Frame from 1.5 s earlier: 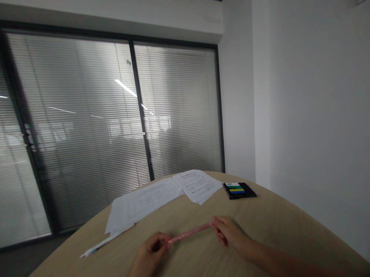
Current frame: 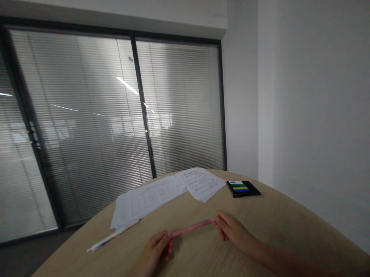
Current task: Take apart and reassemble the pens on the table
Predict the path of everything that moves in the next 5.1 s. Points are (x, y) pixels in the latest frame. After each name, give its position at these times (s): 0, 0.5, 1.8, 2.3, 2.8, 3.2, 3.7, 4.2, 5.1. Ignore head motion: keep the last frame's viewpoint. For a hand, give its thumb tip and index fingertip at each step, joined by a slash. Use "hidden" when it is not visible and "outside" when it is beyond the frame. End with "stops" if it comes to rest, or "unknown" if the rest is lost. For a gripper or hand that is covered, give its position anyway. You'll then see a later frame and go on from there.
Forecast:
left hand: (174, 230)/(170, 248) (171, 227)/(166, 255) (172, 226)/(168, 245) (170, 225)/(167, 242) stops
right hand: (214, 217)/(217, 229) (211, 223)/(211, 225) (212, 223)/(212, 226) (214, 219)/(215, 237) (211, 225)/(214, 232) (214, 223)/(217, 233) (214, 223)/(217, 234) (213, 221)/(214, 231) (212, 225)/(211, 223)

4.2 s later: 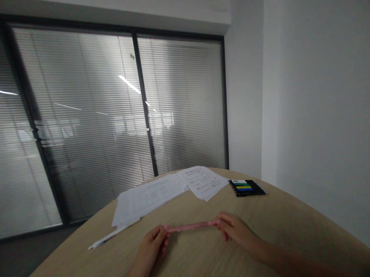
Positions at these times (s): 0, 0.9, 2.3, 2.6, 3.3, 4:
pink pen tip cone: hidden hidden (219, 212) (223, 213) (227, 215) hidden
right hand: (217, 221)/(217, 230) (215, 224)/(214, 223) (219, 211)/(220, 215) (224, 212)/(224, 213) (230, 211)/(227, 216) (222, 222)/(216, 221)

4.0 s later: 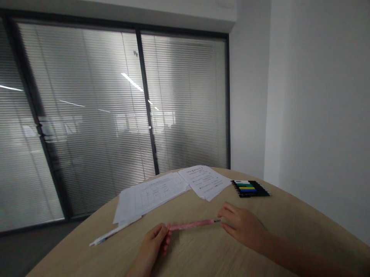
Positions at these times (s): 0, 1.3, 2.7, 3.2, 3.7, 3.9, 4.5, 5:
pink pen barrel: (191, 225) (190, 224) (191, 225) (193, 229) (184, 217) (183, 218) (166, 210) (156, 219)
small metal spring: (217, 221) hidden (232, 228) stops
black ink refill: hidden hidden hidden (220, 228) (217, 207) (221, 201) (221, 208) (220, 207)
left hand: (172, 222)/(169, 236) (172, 220)/(169, 235) (172, 221)/(169, 237) (175, 223)/(172, 238) (166, 219)/(164, 232) (165, 218)/(164, 231) (153, 202)/(146, 218) (150, 200)/(143, 215)
right hand: (225, 223)/(219, 221) (230, 212)/(230, 217) (230, 216)/(229, 220) (224, 229)/(219, 230) (232, 204)/(230, 207) (235, 201)/(234, 205) (235, 210)/(233, 213) (234, 210)/(232, 212)

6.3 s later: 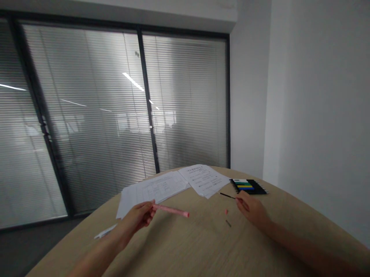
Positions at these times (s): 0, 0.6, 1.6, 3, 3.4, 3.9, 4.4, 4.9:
pink pen barrel: (171, 210) (176, 216) (199, 232) (180, 206) (192, 220) (190, 221) (195, 231) (193, 228)
small metal spring: (228, 223) (228, 223) hidden hidden hidden hidden hidden (222, 210)
black ink refill: (227, 195) (216, 215) (225, 223) hidden hidden hidden hidden hidden
left hand: (160, 201)/(154, 211) (162, 214)/(160, 221) (183, 239)/(181, 239) (176, 224)/(178, 226) (180, 236)/(180, 238) (180, 235)/(180, 238) (183, 240)/(184, 247) (182, 239)/(182, 245)
right hand: (237, 202)/(235, 203) (234, 218)/(229, 217) (230, 223)/(225, 224) (226, 222)/(222, 223) (225, 221)/(220, 224) (226, 217)/(219, 220) (231, 207)/(227, 203) (226, 208)/(226, 199)

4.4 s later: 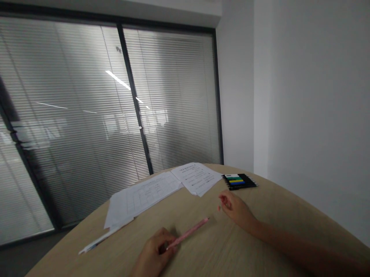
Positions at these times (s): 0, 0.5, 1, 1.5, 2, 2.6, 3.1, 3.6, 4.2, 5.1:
pink pen barrel: (188, 233) (187, 229) (190, 235) (191, 234) (191, 235) (191, 238) (190, 236) (186, 226) (187, 229) (187, 231)
pink pen tip cone: (220, 209) hidden hidden hidden hidden hidden hidden (218, 209) (216, 211) (205, 251)
small metal spring: hidden (215, 208) (213, 220) (213, 220) (212, 221) (212, 225) (211, 224) hidden hidden hidden
right hand: (224, 204)/(219, 200) (218, 206)/(218, 196) (217, 219)/(215, 209) (217, 220)/(214, 209) (216, 220)/(215, 212) (211, 230)/(211, 223) (214, 225)/(210, 218) (221, 208)/(215, 208) (217, 214)/(208, 212) (213, 240)/(208, 240)

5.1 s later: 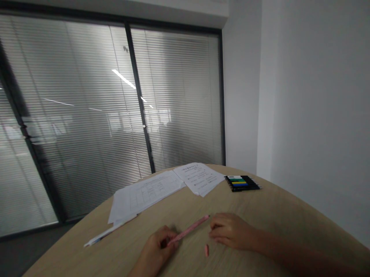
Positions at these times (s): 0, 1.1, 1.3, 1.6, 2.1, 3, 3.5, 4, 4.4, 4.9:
pink pen tip cone: (206, 250) (213, 217) (216, 214) (214, 218) (214, 218) (214, 222) (214, 226) (213, 219) (214, 222) (213, 219)
right hand: (215, 240)/(210, 240) (213, 220)/(206, 218) (216, 214)/(212, 209) (214, 217)/(211, 214) (215, 219)/(211, 218) (211, 221)/(210, 219) (213, 222)/(208, 221) (212, 219)/(210, 219) (213, 218)/(217, 229) (211, 219)/(211, 219)

